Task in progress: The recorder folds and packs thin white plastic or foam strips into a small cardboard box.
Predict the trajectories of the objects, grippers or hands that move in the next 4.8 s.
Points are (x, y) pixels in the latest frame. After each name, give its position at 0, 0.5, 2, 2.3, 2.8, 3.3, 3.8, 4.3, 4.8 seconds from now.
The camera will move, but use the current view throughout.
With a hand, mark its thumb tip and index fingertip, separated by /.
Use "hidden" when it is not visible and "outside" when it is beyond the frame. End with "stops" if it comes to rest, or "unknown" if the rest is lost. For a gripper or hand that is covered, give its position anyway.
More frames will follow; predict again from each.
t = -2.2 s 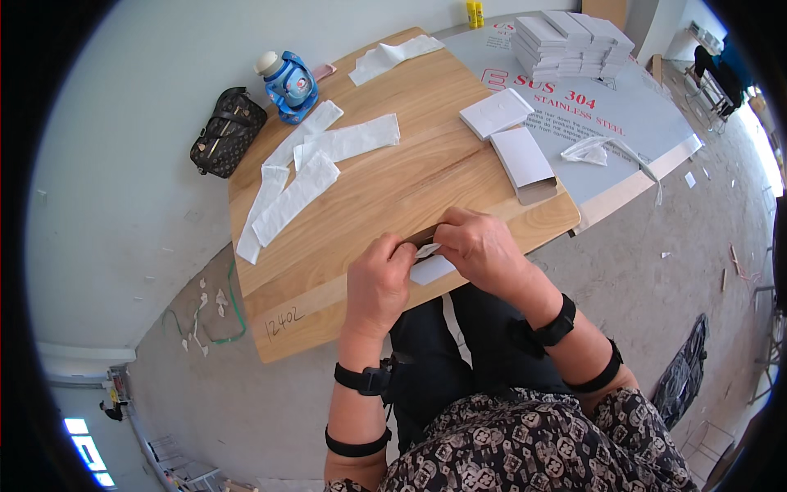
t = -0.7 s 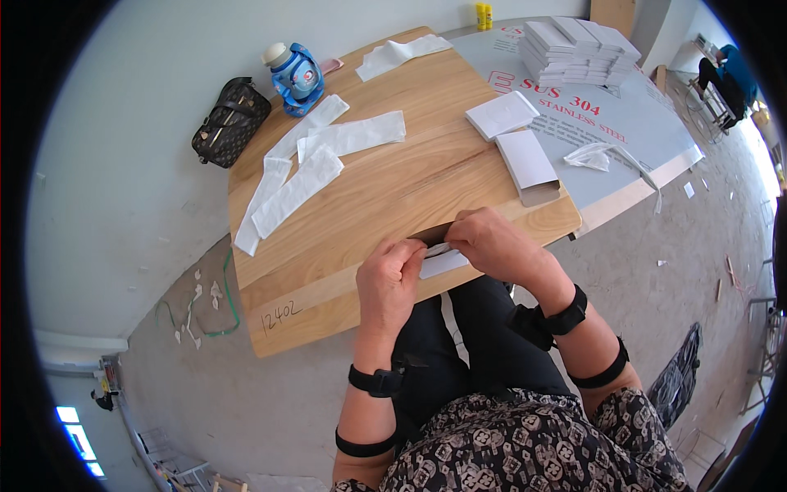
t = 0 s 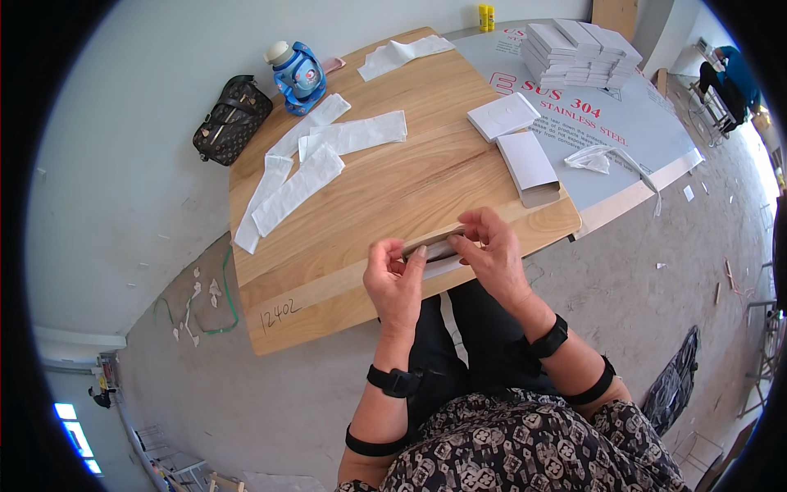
left hand: (420, 246)/(406, 247) (419, 247)/(415, 246) (391, 254)/(390, 249) (409, 252)/(412, 243) (416, 262)/(414, 249) (418, 260)/(412, 253) (403, 262)/(404, 248) (404, 260)/(403, 253) (415, 254)/(409, 254)
right hand: (453, 240)/(463, 228) (460, 233)/(459, 242) (466, 240)/(457, 237) (469, 237)/(460, 236) (467, 238)/(458, 232) (467, 239)/(455, 235) (463, 234)/(457, 234) (447, 229)/(449, 239) (448, 229)/(456, 243)

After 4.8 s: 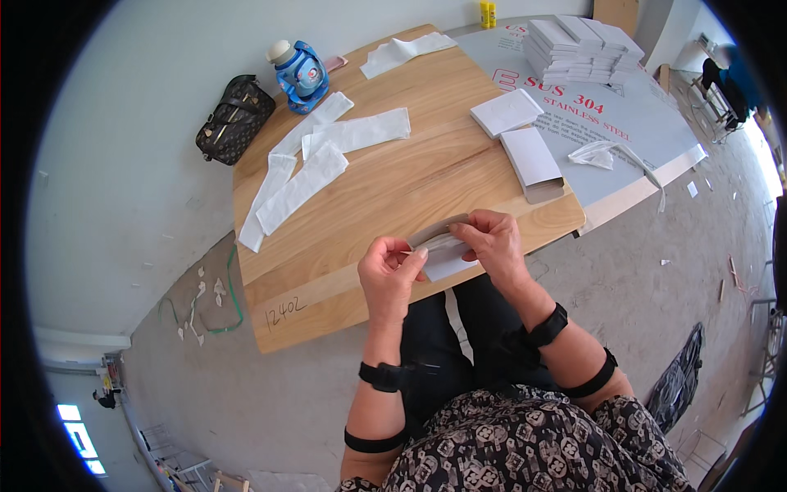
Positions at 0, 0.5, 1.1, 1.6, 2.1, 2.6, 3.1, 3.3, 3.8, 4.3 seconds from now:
left hand: (421, 251)/(414, 250) (414, 258)/(415, 257) (412, 252)/(408, 253) (416, 252)/(410, 250) (426, 256)/(426, 250) (422, 256)/(425, 249) (425, 258)/(427, 247) (426, 259)/(429, 247) (421, 270)/(434, 253) (443, 256)/(441, 252)
right hand: (453, 225)/(461, 240) (454, 226)/(463, 241) (453, 231)/(463, 244) (452, 238)/(465, 250) (465, 244)/(454, 243) stops

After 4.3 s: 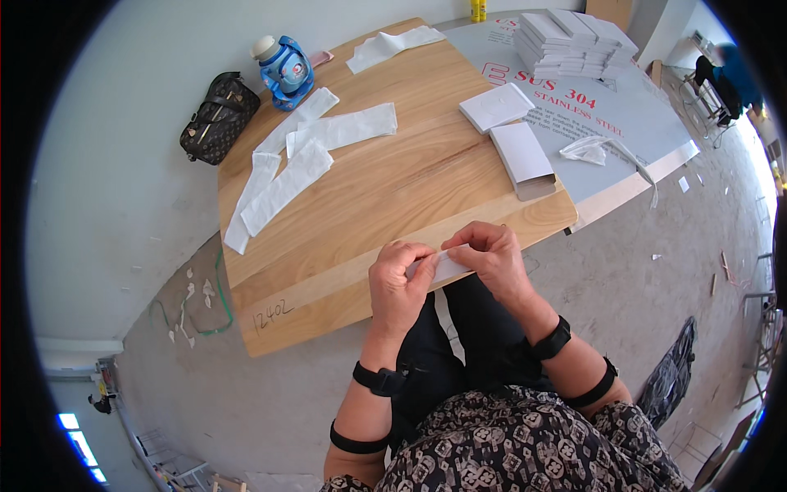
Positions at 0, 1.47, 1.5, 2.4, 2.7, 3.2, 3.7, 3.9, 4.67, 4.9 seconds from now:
small white cardboard box: (443, 264) (437, 257) (437, 257) (442, 256) (438, 263) (431, 276) (430, 276) (430, 264) (447, 237) (446, 238)
left hand: (432, 257)/(429, 253) (430, 270)/(424, 251) (430, 269)/(424, 251) (415, 258)/(415, 253) (410, 269)/(405, 264) (402, 268)/(398, 268) (400, 269)/(398, 272) (405, 264)/(403, 264) (436, 254)/(439, 238) (438, 257)/(441, 241)
right hand: (451, 249)/(452, 251) (456, 248)/(447, 239) (455, 250)/(447, 240) (445, 264)/(461, 214) (439, 298)/(463, 223) (441, 312)/(454, 240) (441, 310)/(451, 239) (433, 297)/(451, 228) (454, 216)/(437, 216) (453, 218)/(438, 217)

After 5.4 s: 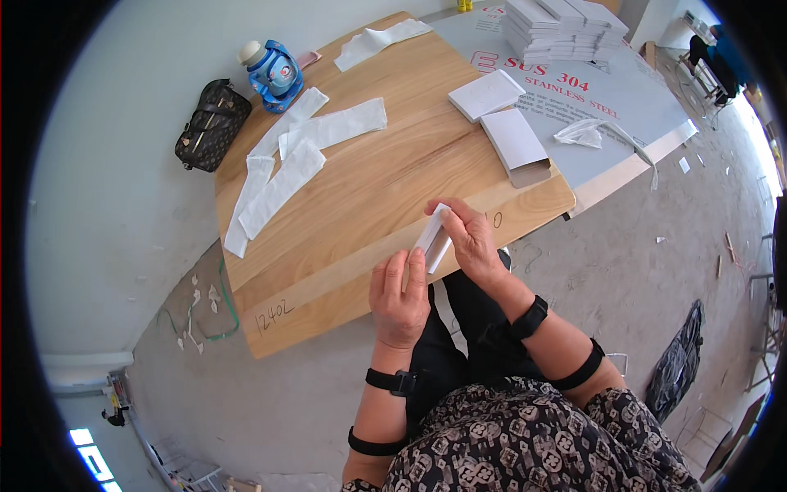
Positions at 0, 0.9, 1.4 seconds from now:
small white cardboard box: (433, 240) (448, 262) (489, 313)
left hand: (416, 266)/(417, 247) (426, 275)/(421, 261) (475, 312)/(473, 302)
right hand: (445, 210)/(432, 209) (465, 242)/(448, 232) (497, 294)/(489, 295)

